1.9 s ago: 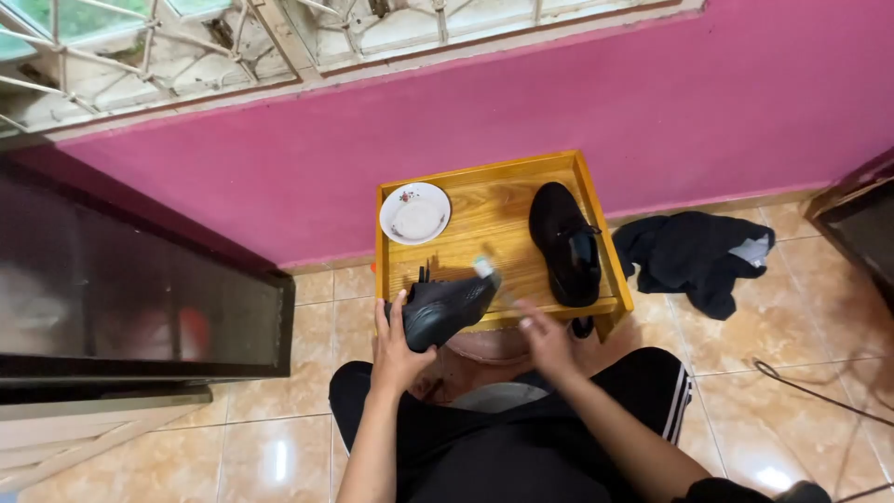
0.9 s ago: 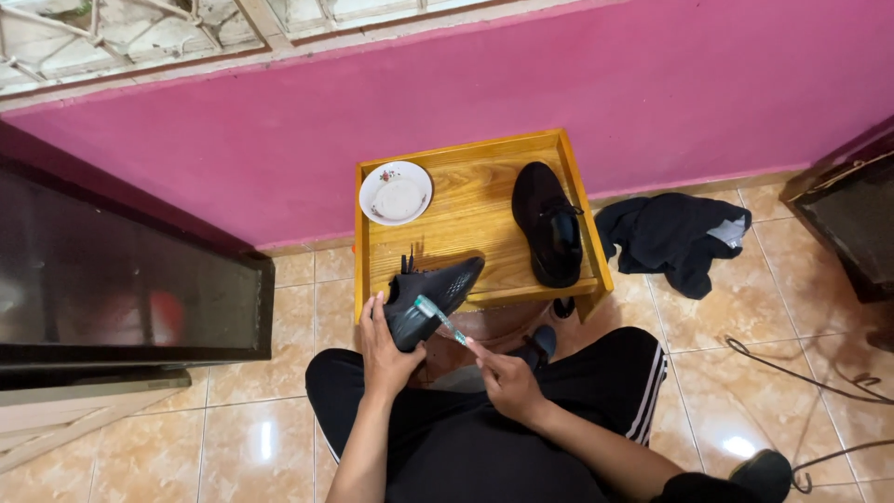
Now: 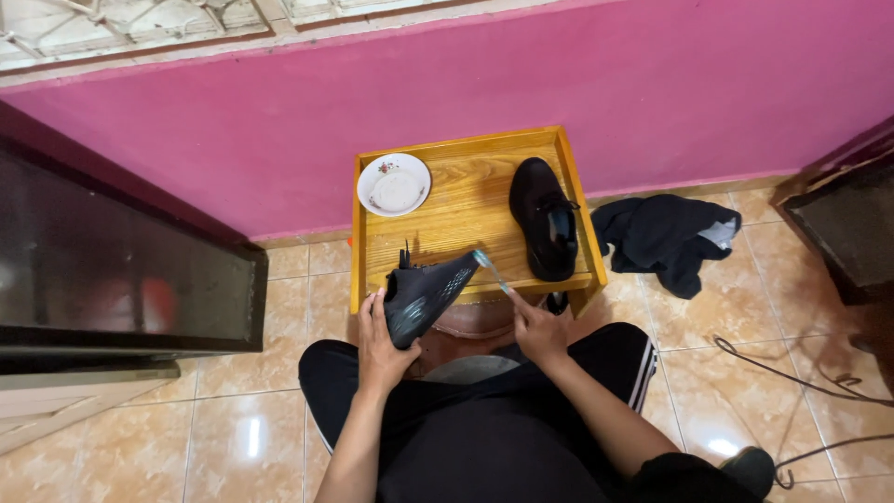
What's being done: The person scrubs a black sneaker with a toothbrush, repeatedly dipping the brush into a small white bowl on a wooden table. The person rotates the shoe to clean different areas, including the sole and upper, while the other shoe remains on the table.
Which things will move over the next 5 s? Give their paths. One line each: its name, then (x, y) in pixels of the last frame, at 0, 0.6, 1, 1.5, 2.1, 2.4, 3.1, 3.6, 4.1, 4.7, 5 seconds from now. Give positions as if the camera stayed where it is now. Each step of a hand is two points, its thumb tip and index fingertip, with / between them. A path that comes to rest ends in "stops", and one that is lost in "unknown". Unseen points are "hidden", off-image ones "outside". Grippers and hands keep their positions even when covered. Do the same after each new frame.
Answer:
teal and white toothbrush: (499, 279) (480, 298) (445, 318) (493, 297) (500, 291) (497, 291) (499, 293) (466, 322) (485, 308) (481, 302) (471, 317)
left hand: (416, 342)/(381, 287) (413, 347)/(402, 297) (413, 351)/(404, 302) (411, 358)/(407, 315) (411, 359)/(407, 317) (414, 362)/(405, 328) (418, 362)/(408, 331) (415, 360)/(406, 327) (415, 359)/(412, 323) (419, 351)/(419, 310) (415, 354)/(414, 305)
right hand: (521, 312)/(507, 288) (505, 330)/(492, 310) (477, 355)/(461, 335) (519, 330)/(504, 307) (524, 329)/(510, 307) (524, 326)/(508, 302) (521, 326)/(509, 300) (499, 351)/(479, 329) (513, 344)/(497, 320) (508, 336)/(494, 312) (505, 350)/(488, 325)

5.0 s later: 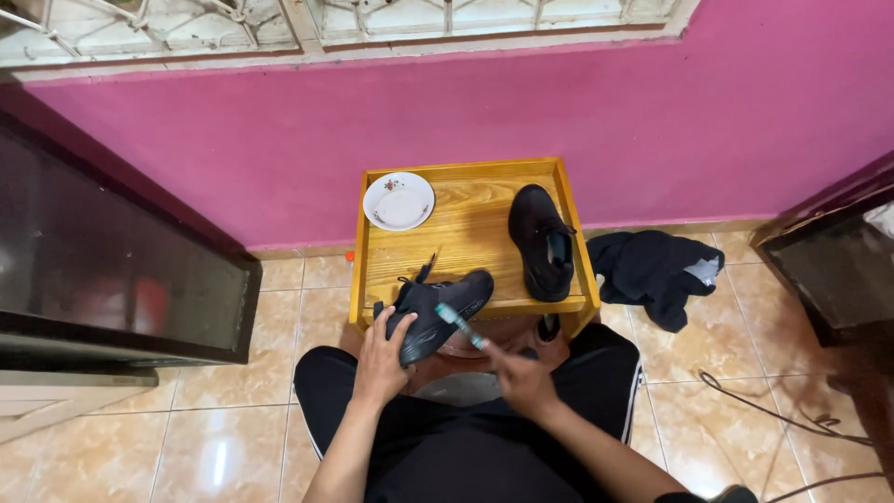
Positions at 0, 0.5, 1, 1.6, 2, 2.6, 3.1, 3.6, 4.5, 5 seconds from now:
teal and white toothbrush: (468, 331) (481, 317) (472, 232) (420, 199) (425, 210) (456, 297) (457, 301) (437, 350) (438, 351) (476, 304)
left hand: (411, 365)/(414, 315) (403, 367)/(409, 317) (414, 366)/(400, 319) (418, 377)/(392, 325) (423, 368)/(403, 317) (402, 363)/(387, 303) (400, 358)/(390, 306) (391, 356)/(386, 306) (411, 359)/(384, 309) (399, 364)/(384, 306)
right hand: (499, 366)/(485, 339) (505, 352)/(496, 326) (487, 251)/(481, 234) (433, 206)/(424, 199) (445, 222)/(430, 205) (490, 320)/(478, 305) (479, 330)/(472, 306) (473, 373)/(455, 349) (467, 383)/(455, 355) (495, 338)/(487, 314)

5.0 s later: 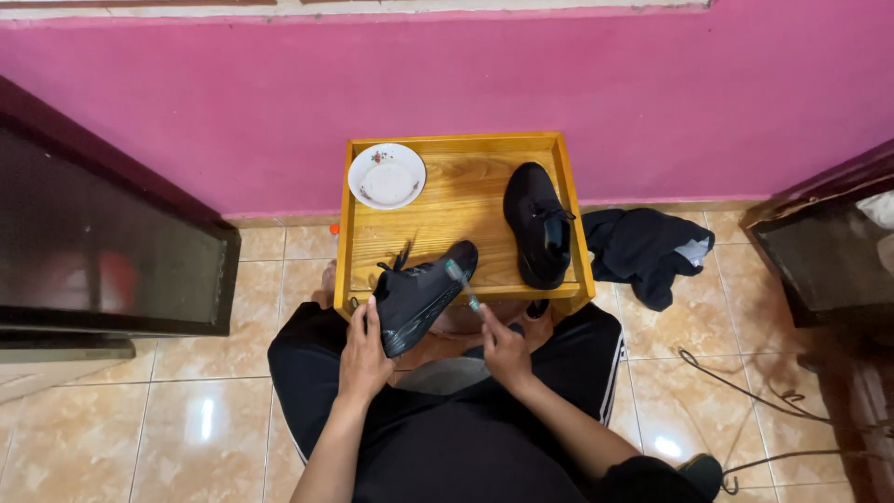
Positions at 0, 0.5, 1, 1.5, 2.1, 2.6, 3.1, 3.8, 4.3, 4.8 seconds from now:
teal and white toothbrush: (468, 292) (443, 315) (465, 300) (473, 295) (465, 291) (465, 287) (463, 296) (460, 323) (464, 314) (491, 279)
left hand: (387, 355)/(371, 296) (391, 350)/(386, 298) (393, 347)/(401, 300) (398, 356)/(395, 297) (397, 358)/(393, 299) (382, 357)/(391, 302) (370, 345)/(380, 294) (384, 348)/(402, 310) (395, 340)/(385, 303) (409, 329)/(363, 294)
right hand: (487, 328)/(479, 303) (474, 348)/(461, 325) (485, 337)/(477, 310) (484, 324)/(481, 302) (480, 321)/(476, 301) (481, 320)/(477, 300) (485, 323)/(480, 306) (486, 353)/(475, 328) (482, 346)/(475, 319) (512, 313)/(505, 293)

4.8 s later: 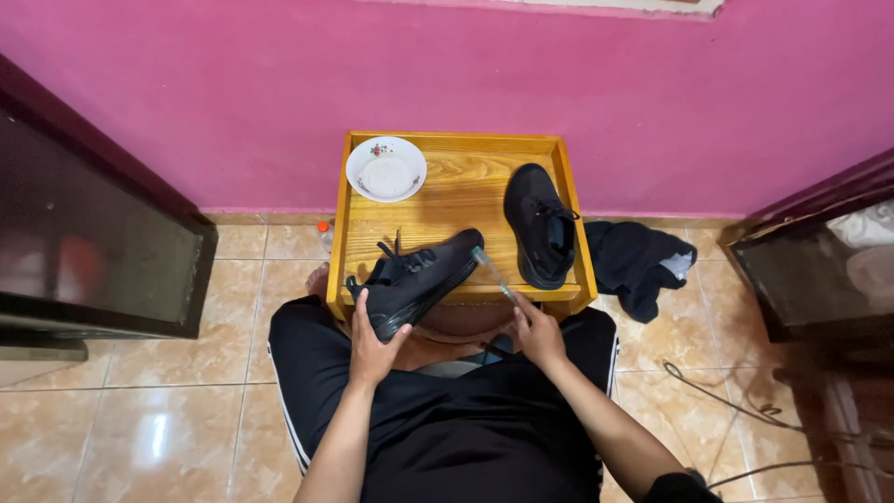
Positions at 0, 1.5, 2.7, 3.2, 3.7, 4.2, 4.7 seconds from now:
black sneaker: (416, 282) (423, 284) (433, 292) (450, 294) (448, 295) (454, 302) (436, 289)
teal and white toothbrush: (497, 278) (448, 316) (489, 288) (474, 276) (485, 276) (504, 271) (493, 283)
left hand: (411, 325)/(363, 286) (419, 329)/(353, 285) (421, 342)/(375, 283) (415, 351)/(413, 309) (411, 349)/(413, 310) (411, 346)/(427, 324) (407, 336)/(422, 321)
right hand: (518, 314)/(511, 293) (478, 342)/(462, 318) (515, 323)/(507, 303) (499, 309)/(491, 291) (502, 310)/(497, 298) (521, 308)/(516, 287) (519, 314)/(513, 296)

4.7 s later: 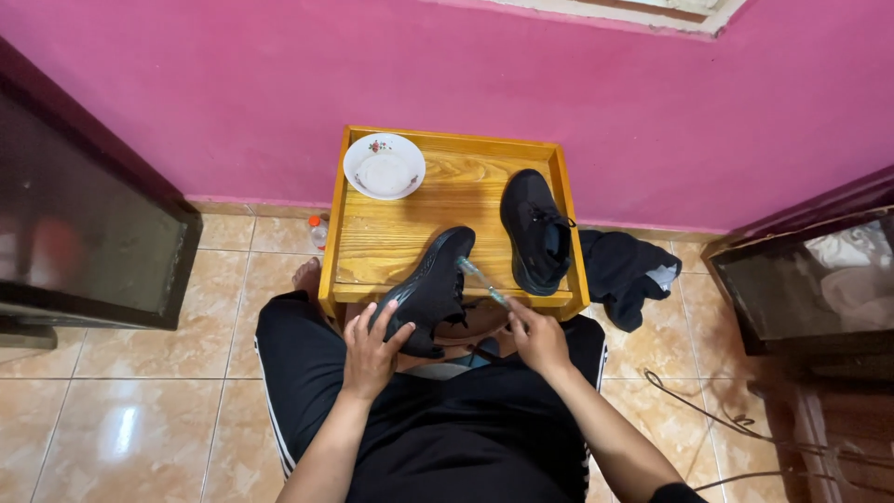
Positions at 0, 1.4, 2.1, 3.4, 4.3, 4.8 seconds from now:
black sneaker: (429, 291) (356, 274) (360, 272) (406, 281) (418, 288) (429, 292)
teal and white toothbrush: (487, 286) (430, 244) (478, 227) (421, 173) (443, 243) (485, 286)
left hand: (398, 337)/(414, 323) (350, 314)/(314, 300) (352, 310)/(311, 306) (384, 328)/(389, 305) (381, 328)/(390, 314) (388, 333)/(401, 319)
right hand: (512, 319)/(507, 300) (462, 269)/(450, 248) (497, 260)/(493, 238) (442, 197)/(437, 180) (473, 257)/(463, 249) (514, 310)/(504, 296)

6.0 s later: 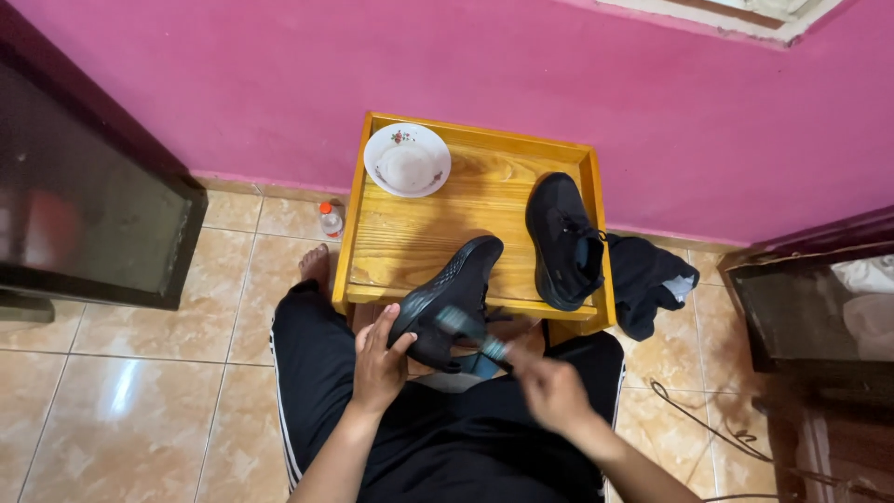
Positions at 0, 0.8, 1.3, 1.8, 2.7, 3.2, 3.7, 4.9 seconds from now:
teal and white toothbrush: (483, 341) (508, 286) (476, 307) (473, 315) (502, 278) (478, 313) (477, 312) (445, 345)
right hand: (523, 371)/(508, 352) (531, 315)/(523, 314) (513, 334)/(502, 321) (510, 347)/(494, 341) (527, 311)/(520, 290) (509, 348)/(500, 327) (506, 351)/(500, 326) (486, 379)/(472, 353)

